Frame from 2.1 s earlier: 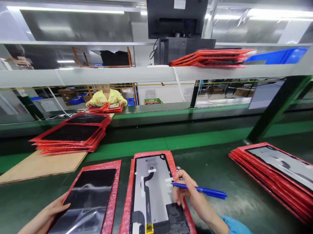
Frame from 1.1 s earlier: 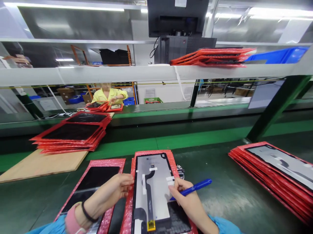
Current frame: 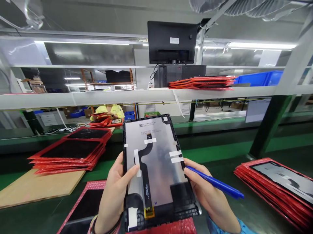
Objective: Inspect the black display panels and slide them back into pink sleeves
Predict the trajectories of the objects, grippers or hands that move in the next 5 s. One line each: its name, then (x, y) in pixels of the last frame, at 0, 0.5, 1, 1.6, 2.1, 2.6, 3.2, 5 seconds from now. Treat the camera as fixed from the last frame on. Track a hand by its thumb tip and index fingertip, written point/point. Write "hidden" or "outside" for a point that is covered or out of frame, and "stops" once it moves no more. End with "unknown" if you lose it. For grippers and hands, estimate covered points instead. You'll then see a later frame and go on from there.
blue pen: (214, 182) (172, 195) (166, 206) (168, 204) (215, 197) (216, 195) (211, 178) (230, 185)
black display panel with silver back: (156, 169) (148, 167) (153, 169) (157, 171) (153, 172) (154, 172) (154, 169) (184, 177)
left hand: (139, 162)/(135, 148) (137, 160)/(134, 151) (142, 163)/(140, 152) (146, 162)/(144, 151) (139, 162)/(135, 150) (142, 168)/(133, 151) (142, 160)/(137, 149) (138, 161)/(135, 164)
right hand: (186, 168)/(182, 160) (160, 203)/(156, 200) (157, 201)/(158, 213) (167, 203)/(166, 215) (194, 167)/(192, 154) (182, 175)/(181, 167) (182, 170)/(176, 171) (218, 179)/(193, 172)

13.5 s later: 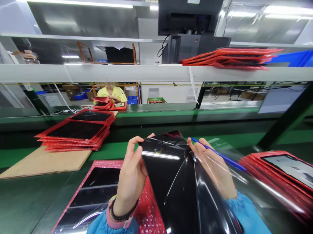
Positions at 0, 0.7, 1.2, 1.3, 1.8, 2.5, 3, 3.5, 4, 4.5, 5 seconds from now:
blue pen: (219, 155) (261, 161) (202, 199) (187, 213) (278, 225) outside outside outside outside stops
black display panel with silver back: (179, 189) (152, 208) (163, 208) stops
clear protective film: (240, 189) (252, 191) (188, 207) (179, 209) (180, 188) (166, 208) (165, 201) (164, 204) stops
left hand: (141, 144)/(142, 141) (107, 213)/(101, 213) (134, 230)/(131, 199) (150, 224)/(143, 198) (129, 191)/(125, 189) (125, 212)/(121, 217) (121, 217)/(117, 225) (122, 223)/(117, 230) (121, 225)/(116, 232) stops
right hand: (202, 147)/(206, 144) (229, 147)/(235, 142) (188, 172)/(180, 177) (178, 182)/(167, 188) (236, 192)/(250, 173) (210, 220)/(213, 229) (210, 228)/(212, 233) (209, 229)/outside (210, 233)/outside stops

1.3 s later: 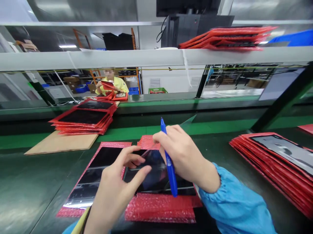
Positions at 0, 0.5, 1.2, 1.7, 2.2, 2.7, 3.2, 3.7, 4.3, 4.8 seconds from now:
blue pen: (169, 158) (236, 168) (221, 198) (216, 196) (213, 194) (213, 194) (212, 194) (212, 194) (206, 190) (207, 191)
clear protective film: (164, 156) (167, 148) (159, 169) (159, 166) (159, 168) stops
left hand: (143, 166)/(139, 154) (128, 148)/(126, 149) (128, 171)/(125, 175) (125, 175)/(122, 180) (126, 179)/(123, 184) stops
right hand: (164, 140)/(157, 145) (211, 151)/(223, 137) (193, 175)/(194, 182) (193, 182)/(195, 187) (192, 183)/(194, 188) (193, 185)/(195, 190) (192, 186)/(195, 190) (193, 186)/(195, 191) (189, 182)/(192, 188) (189, 181)/(191, 187)

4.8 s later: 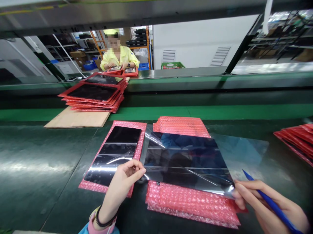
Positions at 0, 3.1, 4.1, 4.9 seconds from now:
blue pen: (272, 204) (266, 185) (165, 153) (226, 184)
clear protective film: (187, 162) (186, 166) (179, 166) (180, 166)
left hand: (146, 168)/(142, 173) (154, 149)/(150, 149) (143, 143)/(151, 149) unknown
right hand: (236, 183)/(236, 189) (233, 177)/(238, 171) (163, 146)/(157, 146) (212, 168)/(204, 165)

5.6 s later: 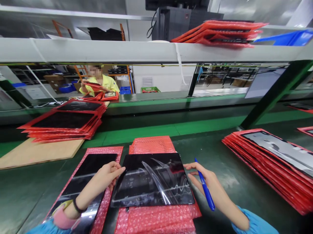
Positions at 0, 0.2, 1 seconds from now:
clear protective film: (153, 182) (153, 182) (166, 171)
left hand: (127, 167)/(120, 174) (126, 169)/(123, 175) (165, 170)/(160, 177)
right hand: (189, 174)/(187, 171) (189, 176)/(187, 173) (189, 171)/(189, 160)

